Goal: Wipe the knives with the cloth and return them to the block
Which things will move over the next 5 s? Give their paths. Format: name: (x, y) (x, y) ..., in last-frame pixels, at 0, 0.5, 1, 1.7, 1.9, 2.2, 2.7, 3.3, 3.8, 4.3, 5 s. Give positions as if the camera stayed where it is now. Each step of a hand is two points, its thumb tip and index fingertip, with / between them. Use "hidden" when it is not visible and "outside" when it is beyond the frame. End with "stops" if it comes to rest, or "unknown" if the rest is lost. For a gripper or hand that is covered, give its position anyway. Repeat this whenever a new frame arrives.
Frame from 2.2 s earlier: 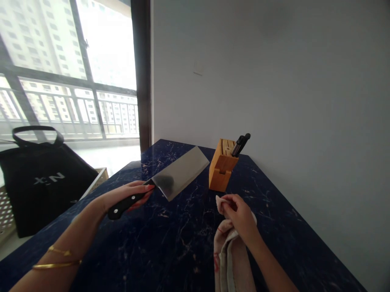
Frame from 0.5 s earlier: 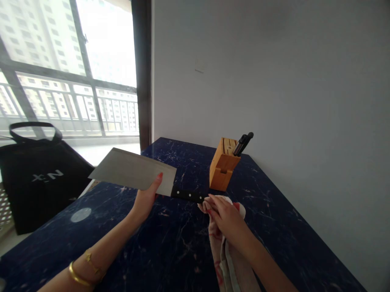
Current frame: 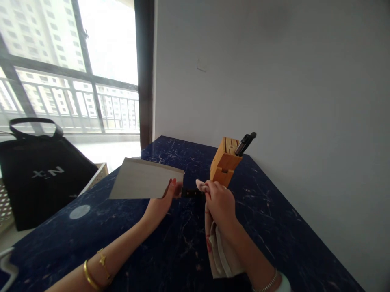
steel cleaver with black handle: (157, 180) (157, 185) (158, 188) (161, 192) stops
pink and white cloth: (217, 239) (207, 240) (206, 239) (207, 242) (206, 241) (207, 242) (209, 242) (205, 245) (208, 243) (211, 240) (209, 234)
left hand: (176, 182)/(178, 184) (178, 184)/(181, 193) (181, 188)/(182, 196) (184, 191)/(185, 201) (185, 192)/(185, 201) (186, 193)/(190, 200) unknown
right hand: (209, 191)/(206, 187) (196, 196)/(186, 183) (196, 202)/(185, 194) (201, 205)/(191, 200) (202, 206)/(192, 201) (207, 203)/(196, 196) (206, 203)/(197, 193) (200, 206)/(190, 198) (207, 204)/(196, 194) (208, 204)/(198, 195) (206, 201)/(194, 194)

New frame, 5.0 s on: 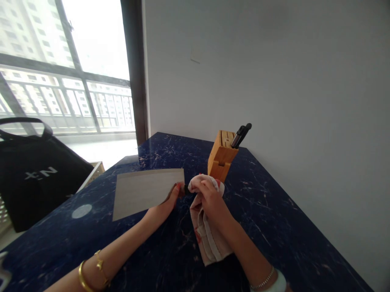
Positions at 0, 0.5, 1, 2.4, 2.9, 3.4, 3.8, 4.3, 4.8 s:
steel cleaver with black handle: (157, 188) (158, 192) (159, 194) hidden (160, 192) (161, 196) stops
pink and white cloth: (205, 225) (201, 228) (200, 228) (212, 203) (227, 209) stops
right hand: (202, 194)/(190, 188) (195, 194)/(187, 193) (196, 193)/(188, 193) (236, 223)/(226, 221) (197, 195)/(189, 191) (197, 194)/(189, 191) (197, 192)/(189, 189) (195, 196)/(187, 195) (196, 195)/(189, 193)

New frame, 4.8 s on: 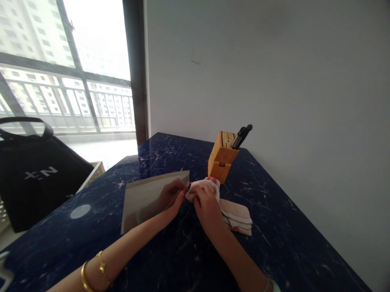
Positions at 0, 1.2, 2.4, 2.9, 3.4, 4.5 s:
steel cleaver with black handle: (162, 196) (160, 189) (158, 179) (159, 178) (160, 180) (161, 189)
left hand: (188, 189)/(187, 191) (182, 189)/(180, 203) (174, 181)/(173, 198) (176, 182)/(170, 202) (177, 183)/(176, 200) (185, 190)/(189, 191)

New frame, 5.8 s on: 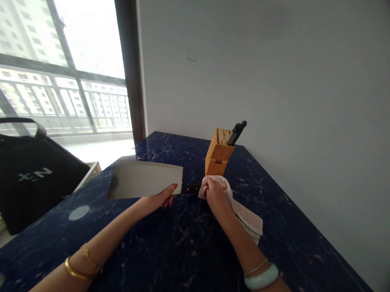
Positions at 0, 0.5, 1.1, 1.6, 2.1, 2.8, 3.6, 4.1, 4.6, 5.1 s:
steel cleaver with black handle: (157, 179) (156, 179) (158, 187) (157, 181) (157, 181) (173, 165) (166, 167) (167, 171) (158, 165) (166, 172)
pink and white cloth: hidden hidden (231, 209) (231, 209) (233, 209) (245, 218) (245, 218) (245, 218) (243, 216) (238, 208)
left hand: (177, 185)/(171, 204) (176, 183)/(174, 202) (182, 188)/(182, 202) (173, 182)/(176, 198) unknown

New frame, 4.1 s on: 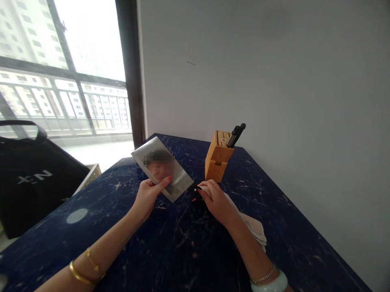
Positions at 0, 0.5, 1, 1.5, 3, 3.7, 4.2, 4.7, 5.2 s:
steel cleaver with black handle: (168, 173) (160, 167) (167, 174) (168, 178) stops
pink and white cloth: (247, 221) (243, 218) (238, 209) (233, 205) (235, 209) stops
left hand: (170, 180)/(171, 178) (167, 178)/(166, 174) (175, 183)/(174, 184) (178, 186)/(177, 190) (183, 190)/(184, 184) (183, 190)/(185, 187) (185, 191)/(187, 188) (178, 186)/(176, 184) (177, 184)/(177, 183)
right hand: (202, 189)/(199, 187) (215, 183)/(212, 178) (208, 184)/(205, 176) (199, 185)/(196, 184) (204, 187)/(205, 186) (208, 183)/(209, 182) (208, 183)/(209, 182) (207, 187)/(204, 185) (204, 187)/(199, 185)

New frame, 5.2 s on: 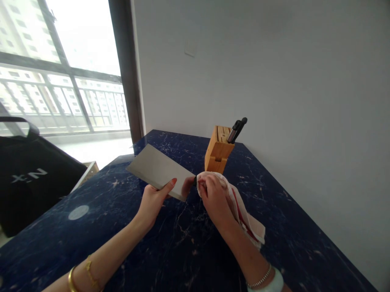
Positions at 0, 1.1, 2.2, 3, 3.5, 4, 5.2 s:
pink and white cloth: (238, 208) (238, 208) (249, 211) (246, 211) (244, 209) (239, 206) (240, 206)
left hand: (175, 182)/(175, 180) (178, 185)/(177, 184) (167, 178)/(167, 175) (169, 180)/(168, 177) (175, 182)/(176, 179) (183, 188)/(182, 182) (185, 188)/(185, 181)
right hand: (203, 184)/(198, 182) (206, 185)/(203, 185) (216, 190)/(212, 189) (211, 193)/(207, 193) (211, 191)/(208, 189) (207, 183)/(204, 185) (208, 180)/(208, 183)

